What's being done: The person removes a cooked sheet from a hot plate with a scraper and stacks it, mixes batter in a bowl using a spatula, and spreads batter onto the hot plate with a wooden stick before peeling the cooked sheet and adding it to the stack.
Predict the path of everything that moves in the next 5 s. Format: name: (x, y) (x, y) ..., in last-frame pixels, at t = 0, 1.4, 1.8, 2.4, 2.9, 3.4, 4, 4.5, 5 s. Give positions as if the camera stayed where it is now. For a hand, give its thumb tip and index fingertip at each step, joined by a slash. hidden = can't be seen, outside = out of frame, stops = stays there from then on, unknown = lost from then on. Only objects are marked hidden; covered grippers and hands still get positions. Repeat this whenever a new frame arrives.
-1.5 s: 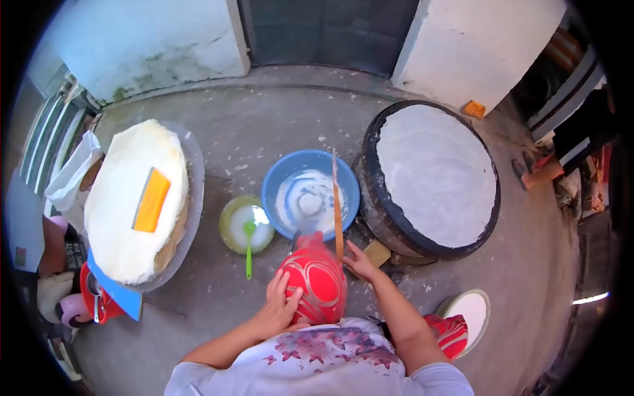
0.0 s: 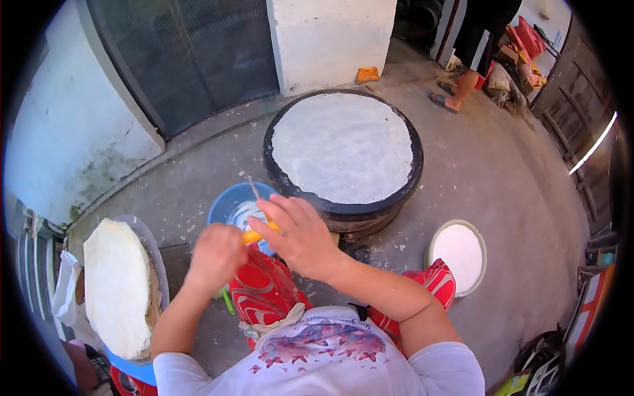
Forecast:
orange scraper with metal blade: (258, 234) (382, 87) (324, 81) (299, 190) (387, 145) (392, 193) (350, 228) (348, 183) (330, 168)
left hand: (240, 250)/(239, 237) (266, 213)/(257, 207) (264, 215)/(253, 214) (254, 238)/(244, 231) (248, 260)/(243, 248) (262, 254)/(256, 237) (318, 196)/(329, 182) (330, 164)/(327, 164) (333, 140)/(331, 140)
right hand: (273, 242)/(264, 222) (403, 97)/(406, 87) (339, 79)/(334, 70) (290, 210)/(292, 209) (405, 164)/(410, 160) (395, 207)/(404, 202) (353, 249)/(360, 236) (354, 212)/(351, 203) (335, 194)/(334, 190)

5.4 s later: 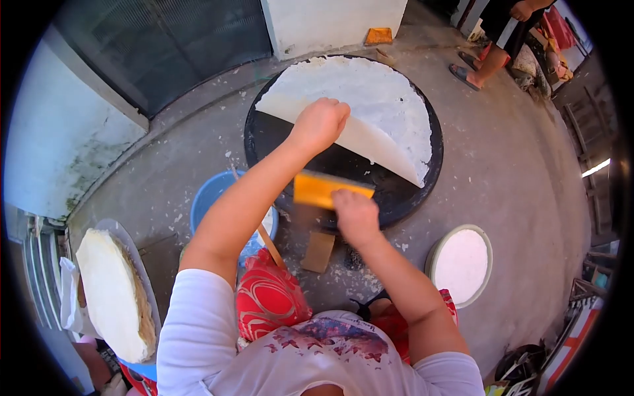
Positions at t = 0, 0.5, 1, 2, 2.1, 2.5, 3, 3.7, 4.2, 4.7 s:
orange scraper with metal blade: (327, 191) (360, 190) (382, 248) (83, 213) (45, 243) (106, 328) (181, 289) (219, 289) (219, 288) (134, 324)
thin round cooked sheet: (352, 111) (357, 95) (325, 155) (118, 172) (89, 177) (84, 286) (112, 299) stops
left hand: (343, 118)/(340, 119) (329, 116)/(335, 106) (258, 202)/(241, 194) (50, 204)/(50, 201) (35, 217)/(35, 213) (95, 363)/(83, 351) (133, 361)/(127, 356) (141, 336)/(132, 327) (143, 339)/(134, 331) (159, 343)/(161, 332)
right hand: (341, 205)/(339, 196) (388, 203)/(381, 193) (406, 256)/(396, 233) (121, 103)/(130, 96) (55, 133)/(58, 122) (92, 276)/(79, 263) (202, 207)/(194, 183) (248, 217)/(257, 223) (262, 228)/(262, 228) (168, 322)/(163, 304)

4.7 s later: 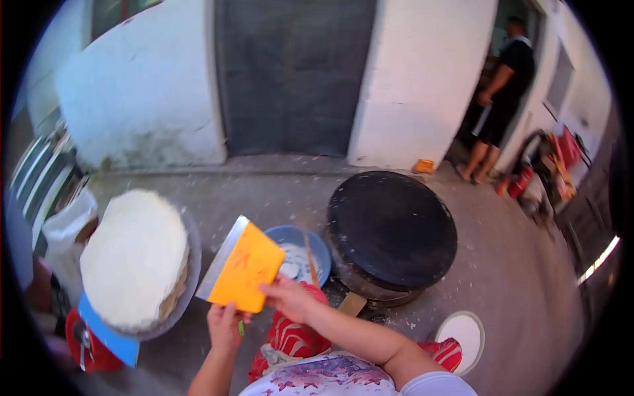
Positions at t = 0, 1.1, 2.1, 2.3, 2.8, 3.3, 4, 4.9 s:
orange scraper with metal blade: (241, 265) (146, 295) stops
beige cloth rag: (274, 356) (274, 356) (329, 363) (331, 364) (382, 374) (372, 364) (413, 378) outside
left hand: (231, 301)/(236, 295) (275, 348)/(248, 323) (326, 376)/(332, 369) (334, 375)/(339, 369) outside (381, 383)/(392, 364) outside outside
right hand: (261, 284)/(257, 272) (321, 360)/(333, 321) (373, 367)/(373, 358) (375, 389)/(371, 365) (399, 376)/(397, 364) (399, 382)/(401, 357) outside/(426, 392) outside

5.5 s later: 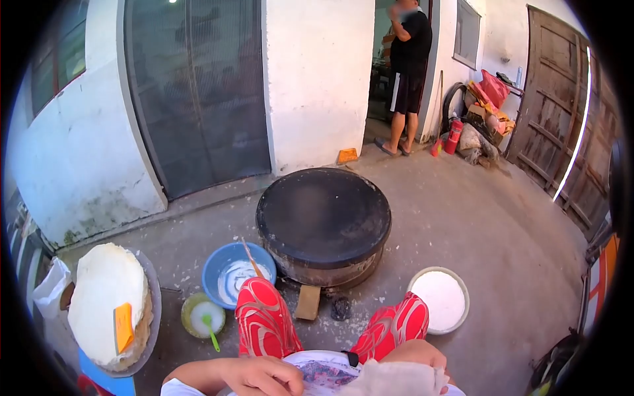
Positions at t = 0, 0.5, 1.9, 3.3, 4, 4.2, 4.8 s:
long wooden stick: (253, 261) (253, 261) (253, 261) (253, 261) (242, 221) (231, 232) (209, 296)
green spatula: (211, 332) (211, 332) (211, 332) (211, 332) (211, 332) (205, 320) (212, 327)
beige cloth rag: (394, 380) outside (319, 362) (265, 377) stops
left hand: outside outside (275, 385)/(294, 370) (218, 335)/(218, 330) (218, 324)/(220, 322) (216, 328)/(209, 323) (212, 336)/(216, 339)
right hand: (328, 388)/(317, 382) (338, 388)/(328, 382) (348, 388)/(325, 394) (282, 309)/(288, 304) (273, 261)/(270, 260) (267, 253)/(267, 248) (219, 284)/(219, 285)

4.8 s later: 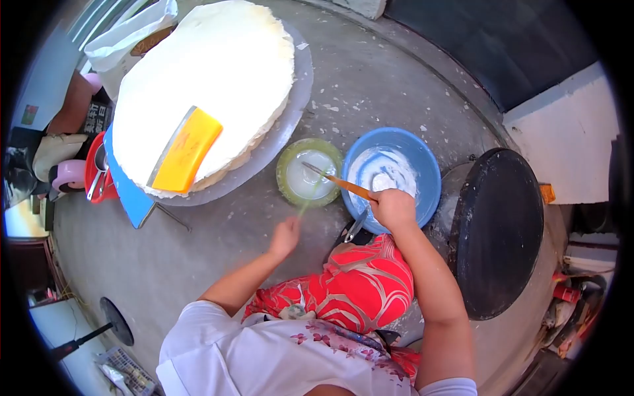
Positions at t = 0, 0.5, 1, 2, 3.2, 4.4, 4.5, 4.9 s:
long wooden stick: (347, 185) (343, 185) (363, 189) (376, 197) (297, 166) stops
green spatula: (308, 198) (303, 187) (301, 179) (301, 182) (302, 196) (396, 202) (391, 201) (393, 191)
metal ladle: (365, 212) (365, 212) (365, 212) (365, 212) (365, 212) (373, 195) stops
left hand: (299, 219)/(299, 222) (292, 205)/(292, 210) (288, 200)/(286, 201) (291, 204)/(288, 208) (292, 215)/(290, 212) (367, 193)/(372, 205) (366, 199)/(371, 208) (371, 209)/(373, 214)
right hand: (377, 203)/(375, 199) (379, 206)/(372, 199) (396, 219)/(388, 207) (402, 225)/(396, 213) (383, 236)/(379, 229) (407, 231)/(409, 219) (405, 226)/(405, 215) (397, 212)/(399, 204)

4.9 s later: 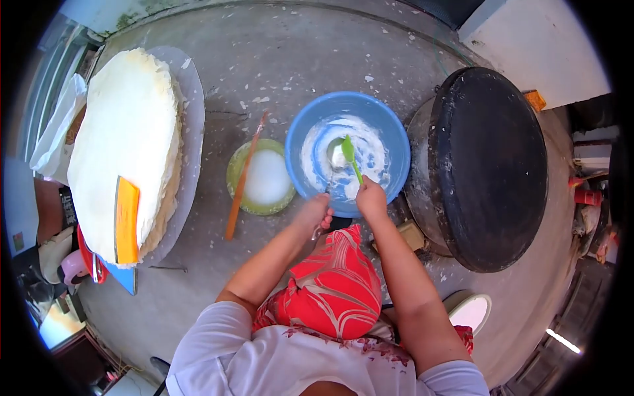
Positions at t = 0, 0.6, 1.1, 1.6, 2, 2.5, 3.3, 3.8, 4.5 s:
green spatula: (354, 162) (357, 169) (369, 168) (350, 190) (372, 177) (376, 176) (373, 177) (363, 193) (369, 179)
metal ladle: (330, 180) (328, 179) (312, 185) (316, 188) (320, 191) (322, 196) (313, 185) (306, 183) (299, 185)
left hand: (328, 197)/(333, 201) (320, 204)/(325, 206) (290, 215)/(302, 216) (289, 228)/(291, 208) (279, 226)/(286, 208) (271, 226)/(283, 211) (281, 234)/(280, 215) (284, 238)/(280, 219) (278, 244)/(274, 223)
right hand: (362, 187)/(363, 176) (367, 211)/(367, 197) (396, 208)/(392, 192) (385, 222)/(384, 207) (391, 217)/(390, 203) (396, 219)/(397, 206) (394, 229)/(396, 215) (393, 233)/(395, 218) (386, 214)/(386, 204)

